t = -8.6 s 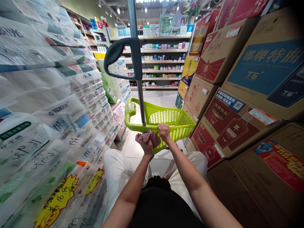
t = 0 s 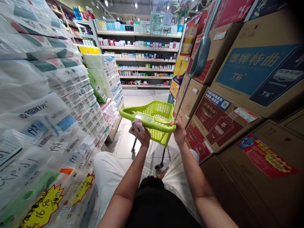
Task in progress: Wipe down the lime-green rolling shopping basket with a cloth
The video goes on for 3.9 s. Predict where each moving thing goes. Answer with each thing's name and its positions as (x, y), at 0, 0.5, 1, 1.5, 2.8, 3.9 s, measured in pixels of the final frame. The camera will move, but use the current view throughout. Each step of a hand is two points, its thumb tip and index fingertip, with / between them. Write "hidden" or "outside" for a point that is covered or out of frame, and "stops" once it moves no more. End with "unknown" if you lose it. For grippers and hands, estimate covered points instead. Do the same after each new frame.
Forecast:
pink cleaning cloth: hidden (144, 134) (128, 120) (132, 115) hidden (151, 115)
right hand: (182, 123)/(172, 125) (179, 121)/(171, 124) (165, 123)/(163, 128) (166, 122)/(165, 126) (165, 122)/(164, 127) (169, 123)/(167, 127)

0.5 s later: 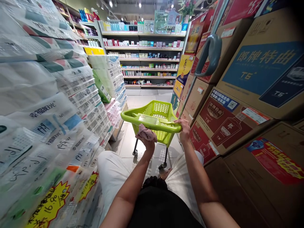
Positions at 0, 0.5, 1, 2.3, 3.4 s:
pink cleaning cloth: (146, 134) (131, 120) (134, 114) hidden (154, 115)
left hand: (147, 129)/(141, 131) (135, 124)/(134, 121) (135, 116)/(135, 118) unknown
right hand: (183, 121)/(174, 124) (168, 123)/(166, 128) (169, 122)/(167, 126) (168, 122)/(167, 127) (172, 123)/(169, 127)

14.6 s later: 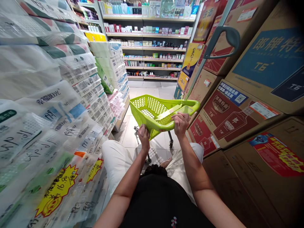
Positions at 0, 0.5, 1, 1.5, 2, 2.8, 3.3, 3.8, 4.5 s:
pink cleaning cloth: hidden (145, 131) (147, 133) (159, 120) (154, 119) (149, 117) (148, 118) (145, 118) (135, 122)
right hand: (177, 118)/(171, 122) (177, 118)/(171, 122) (177, 117)/(173, 122) (183, 122)/(179, 127) (190, 119)/(185, 125) (177, 117)/(174, 115) (177, 116)/(177, 119) (173, 118)/(171, 114) (171, 119)/(169, 116)

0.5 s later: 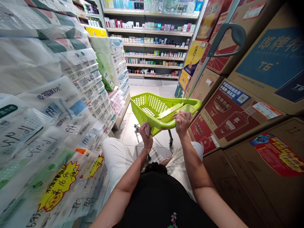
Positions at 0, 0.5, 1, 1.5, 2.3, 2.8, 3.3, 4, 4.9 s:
pink cleaning cloth: (146, 130) (148, 131) (160, 119) (155, 117) (150, 115) (149, 116) (147, 117) (136, 120) (127, 121)
left hand: (153, 134)/(149, 129) (151, 133)/(148, 130) (159, 123)/(162, 119) (154, 120)/(158, 117) (149, 120)/(154, 114) (148, 119)/(152, 114) (149, 120)/(153, 115) (141, 121)/(145, 117) (129, 125)/(131, 118)
right hand: (178, 117)/(173, 121) (179, 116)/(175, 121) (185, 121)/(181, 126) (191, 118)/(186, 124) (178, 116)/(176, 114) (179, 115)/(178, 118) (174, 117)/(173, 113) (172, 117)/(171, 115) (173, 119)/(172, 117)

